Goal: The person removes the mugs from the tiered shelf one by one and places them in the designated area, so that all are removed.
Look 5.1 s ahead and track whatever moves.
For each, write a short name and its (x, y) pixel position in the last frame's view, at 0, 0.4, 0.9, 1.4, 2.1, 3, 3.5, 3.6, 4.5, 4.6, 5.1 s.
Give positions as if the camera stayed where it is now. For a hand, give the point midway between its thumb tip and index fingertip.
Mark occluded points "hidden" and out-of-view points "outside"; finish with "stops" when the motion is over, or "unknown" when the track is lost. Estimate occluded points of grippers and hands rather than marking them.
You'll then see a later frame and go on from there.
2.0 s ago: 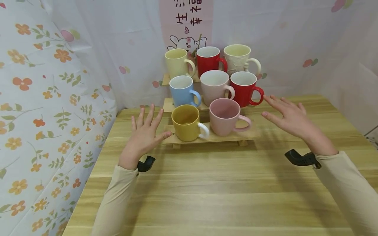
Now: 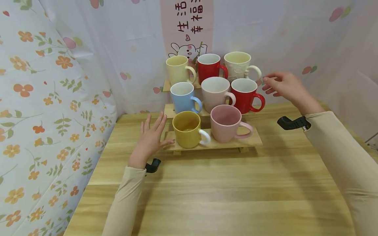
cream embossed mug: (238, 66) (238, 66) (238, 66) (238, 66) (238, 66) (251, 65) (263, 68) (264, 69) (262, 86) (261, 87) (258, 95)
right hand: (265, 78) (265, 73) (262, 65) (256, 71) (255, 73) (268, 69) (281, 73) (281, 75) (276, 94) (274, 96) (268, 102)

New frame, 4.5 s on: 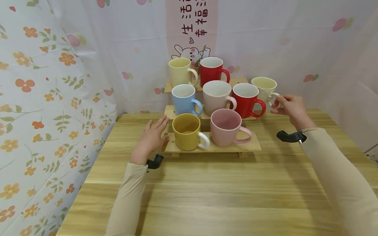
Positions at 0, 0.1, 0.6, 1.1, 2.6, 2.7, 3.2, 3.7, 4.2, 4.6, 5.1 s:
cream embossed mug: (263, 90) (262, 92) (259, 100) (256, 106) (256, 109) (257, 109) (257, 109) (256, 109) (255, 117) stops
right hand: (277, 99) (275, 101) (269, 107) (265, 112) (259, 118) (259, 118) (258, 117) (260, 116) (263, 114) (265, 111) (267, 102)

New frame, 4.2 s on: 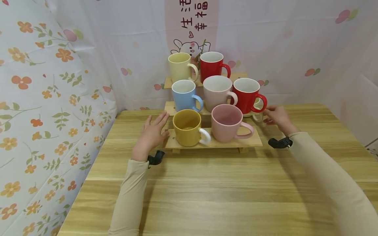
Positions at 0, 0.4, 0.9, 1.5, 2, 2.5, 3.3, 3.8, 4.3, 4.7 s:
right hand: (265, 110) (266, 107) (268, 98) (268, 88) (263, 81) (261, 76) (257, 68) (253, 65) (242, 62) (236, 63)

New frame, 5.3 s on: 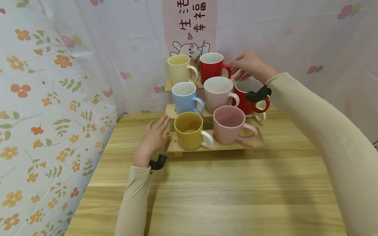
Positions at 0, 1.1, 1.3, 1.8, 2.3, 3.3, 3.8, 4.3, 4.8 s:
red mug with white interior: (211, 66) (211, 67) (211, 67) (215, 64) (222, 60) (240, 59) (256, 61) (270, 64) (277, 71)
right hand: (229, 65) (224, 70) (224, 70) (227, 68) (235, 63) (253, 58) (269, 60) (282, 66) (289, 74)

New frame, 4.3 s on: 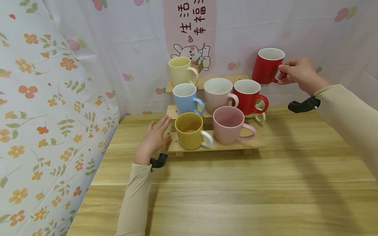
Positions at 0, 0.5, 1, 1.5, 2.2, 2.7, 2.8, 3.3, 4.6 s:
red mug with white interior: (268, 66) (275, 73) (283, 79) (280, 87) (276, 101) (274, 105) (274, 105) (273, 105) (270, 105)
right hand: (281, 67) (287, 75) (292, 84) (290, 91) (283, 106) (280, 109) (280, 110) (278, 110) (284, 105)

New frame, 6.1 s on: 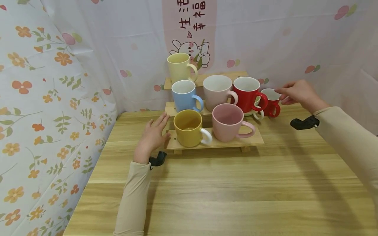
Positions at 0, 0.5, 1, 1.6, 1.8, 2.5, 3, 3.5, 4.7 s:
right hand: (279, 90) (275, 84) (272, 78) (266, 71) (263, 69) (245, 64) (235, 64) (226, 65) (206, 65)

